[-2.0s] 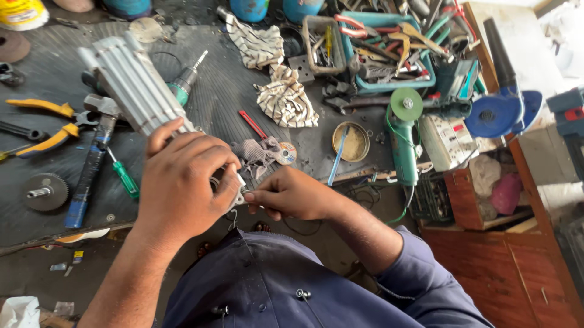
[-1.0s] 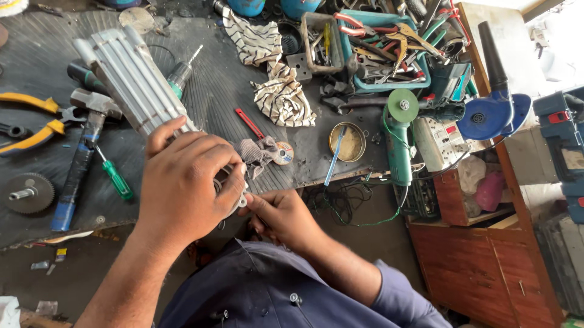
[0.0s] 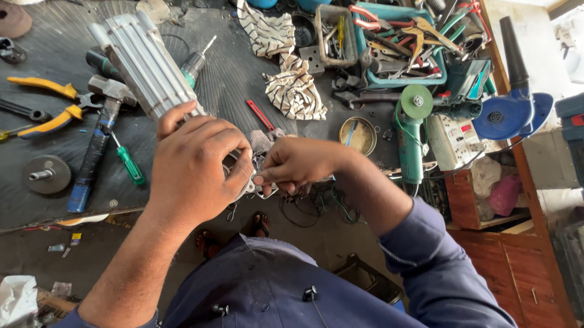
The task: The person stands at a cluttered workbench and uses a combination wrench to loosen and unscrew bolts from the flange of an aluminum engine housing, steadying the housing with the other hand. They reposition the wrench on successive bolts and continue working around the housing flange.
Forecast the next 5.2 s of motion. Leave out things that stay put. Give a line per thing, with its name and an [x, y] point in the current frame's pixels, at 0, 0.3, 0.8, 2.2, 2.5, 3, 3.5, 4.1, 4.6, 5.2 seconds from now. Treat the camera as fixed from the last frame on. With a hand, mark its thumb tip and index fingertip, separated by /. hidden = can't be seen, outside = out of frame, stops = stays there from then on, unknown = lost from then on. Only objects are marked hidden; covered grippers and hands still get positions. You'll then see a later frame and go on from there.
small steel combination wrench: [257, 181] [257, 179] [266, 192] [257, 186] [256, 185] [257, 195] [262, 190] [258, 196] [271, 192] [268, 182]
right hand: [257, 183]/[270, 197] [254, 181]/[266, 196] [268, 195]/[253, 202] [253, 184]/[256, 203] [253, 186]/[263, 200] [259, 192]/[245, 210] [260, 189]/[271, 195] [258, 201]/[255, 205] [283, 202]/[278, 199] [279, 183]/[271, 180]

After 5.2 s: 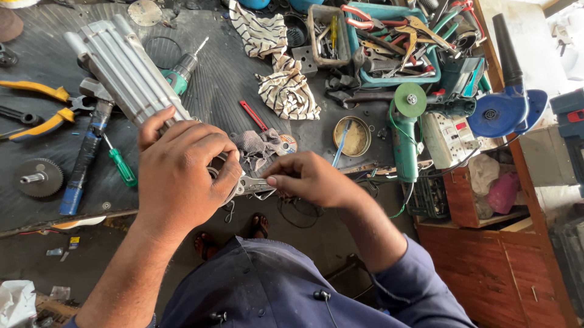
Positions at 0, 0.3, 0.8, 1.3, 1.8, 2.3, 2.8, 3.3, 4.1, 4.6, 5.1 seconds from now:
small steel combination wrench: [259, 182] [255, 186] [260, 202] [265, 188] [255, 183] [257, 194] [256, 181] [253, 194] [256, 185] [257, 195] [261, 189]
right hand: [270, 183]/[263, 180] [263, 190]/[261, 186] [269, 215]/[260, 203] [276, 193]/[264, 182] [263, 185]/[253, 178] [263, 204]/[254, 181] [270, 185]/[249, 176] [259, 207]/[251, 186] [258, 194]/[246, 180] [262, 204]/[254, 184] [265, 200]/[257, 182]

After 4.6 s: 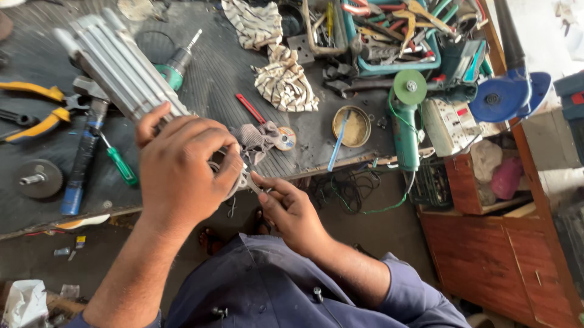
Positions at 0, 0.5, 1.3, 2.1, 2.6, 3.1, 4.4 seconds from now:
small steel combination wrench: [256, 189] [260, 183] [259, 176] [256, 181] [257, 179] [254, 177] [251, 179]
right hand: [262, 198]/[254, 178] [265, 194]/[257, 175] [269, 175]/[252, 171] [264, 188]/[256, 172] [266, 181]/[248, 175] [268, 181]/[251, 173] [257, 186]/[245, 174]

